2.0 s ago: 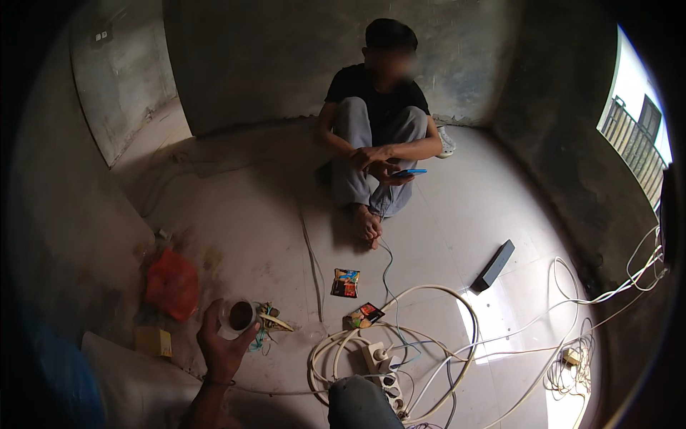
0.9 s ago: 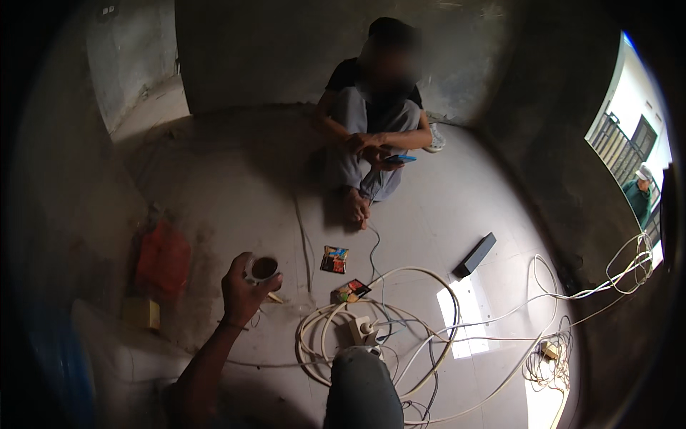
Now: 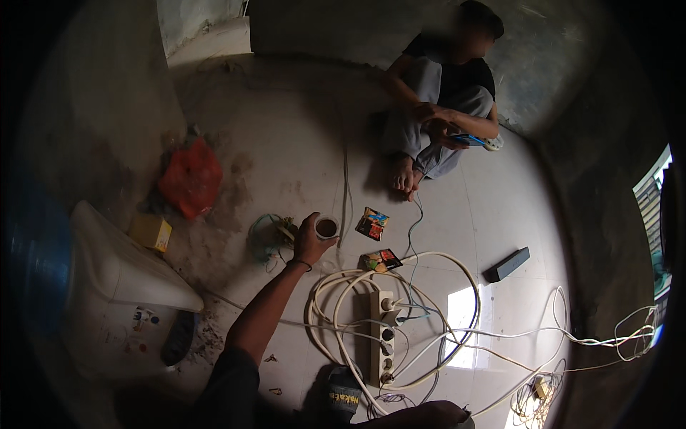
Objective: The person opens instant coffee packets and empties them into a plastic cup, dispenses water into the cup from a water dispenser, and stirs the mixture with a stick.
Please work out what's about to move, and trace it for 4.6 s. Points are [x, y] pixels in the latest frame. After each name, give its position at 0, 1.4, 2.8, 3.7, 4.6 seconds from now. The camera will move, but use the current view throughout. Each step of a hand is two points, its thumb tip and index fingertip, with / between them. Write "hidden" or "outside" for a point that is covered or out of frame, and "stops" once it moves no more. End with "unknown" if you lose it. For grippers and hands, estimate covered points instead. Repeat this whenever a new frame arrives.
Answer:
red and yellow coffee packet: [381, 261] [379, 258] [375, 313] [372, 313] [363, 305]
left hand: [336, 239]/[317, 213] [342, 246]/[330, 221] [366, 294]/[374, 297] [358, 290]/[359, 297] [358, 282]/[364, 282]
right hand: [395, 402]/[392, 402] [390, 258]/[390, 263] [391, 314]/[391, 303] [384, 309]/[383, 303] [379, 316]/[378, 292]

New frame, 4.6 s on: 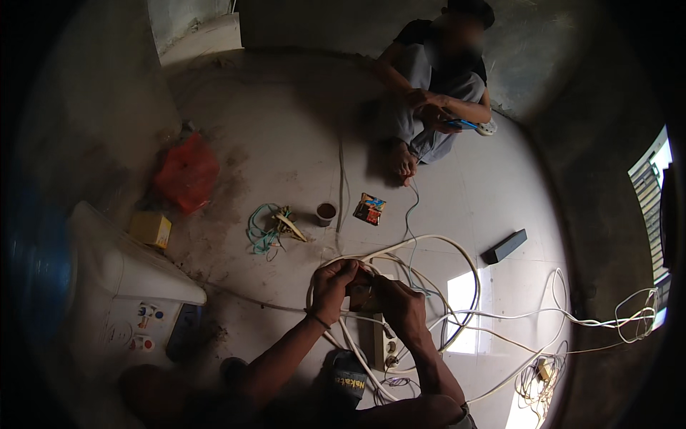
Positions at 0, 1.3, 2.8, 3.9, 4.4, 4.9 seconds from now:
red and yellow coffee packet: [362, 287] [359, 281] [334, 208] hidden hidden hidden
left hand: [356, 265]/[361, 265] [364, 277]/[366, 276] [312, 262]/[306, 249] [228, 354]/[227, 332] [231, 358]/[232, 335] [229, 360]/[230, 337]
right hand: [379, 298]/[376, 274] [379, 296]/[377, 283] [346, 214]/[345, 211] [327, 206]/[332, 206] stops

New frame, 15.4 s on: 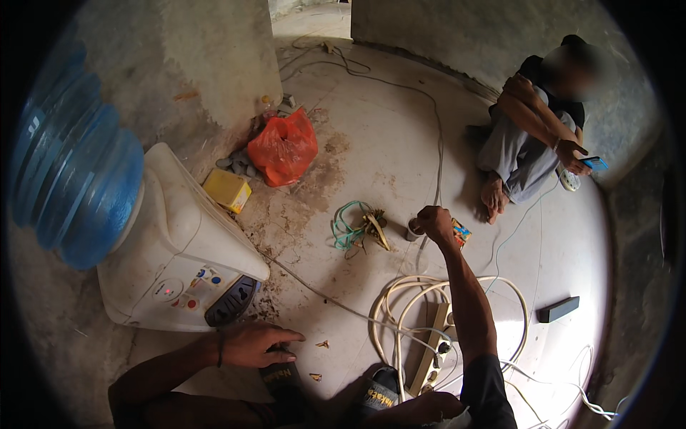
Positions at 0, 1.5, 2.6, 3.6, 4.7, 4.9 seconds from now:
plastic cup of coffee: [414, 230] [414, 230] [418, 229] [498, 261] stops
red and yellow coffee packet: hidden [430, 216] [476, 312] [511, 409] [422, 322] [441, 297]
left hand: [293, 362]/[299, 341] [299, 362]/[304, 340] [423, 231]/[422, 202] [493, 269]/[499, 248] [384, 218]/[384, 212] [388, 227]/[390, 221]
right hand: [419, 220]/[421, 217] [440, 206]/[440, 202] [494, 320]/[491, 320] [520, 418]/[517, 418] [446, 330]/[445, 327] [452, 306]/[454, 302]

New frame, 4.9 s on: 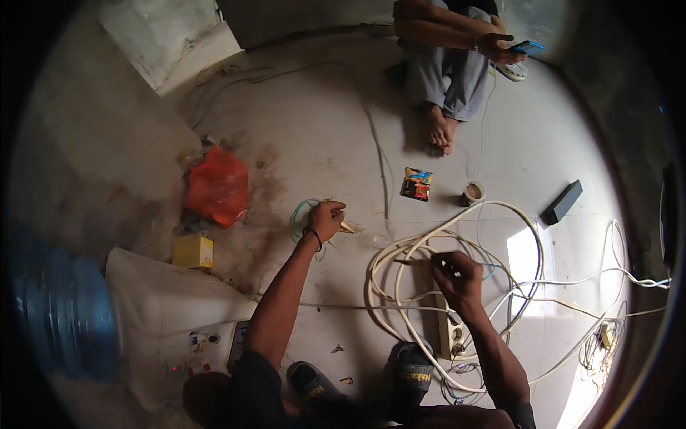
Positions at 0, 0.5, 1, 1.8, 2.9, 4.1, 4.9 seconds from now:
red and yellow coffee packet: [418, 262] [457, 245] [508, 277] [396, 237] [404, 262] [424, 276] [424, 276]
blue and red coffee packet: [417, 184] [417, 184] [398, 230] [340, 345] [354, 297] [421, 356] outside
left hand: [346, 213]/[346, 206] [412, 194]/[412, 184] [423, 183]/[419, 183] [347, 338]/[341, 332] [350, 290]/[355, 284] [393, 358]/[403, 346] outside
right hand: [434, 266]/[436, 261] [474, 249]/[475, 244] [526, 283]/[527, 280] [405, 237]/[405, 231] [415, 261]/[417, 255] [418, 354]/[430, 342] outside

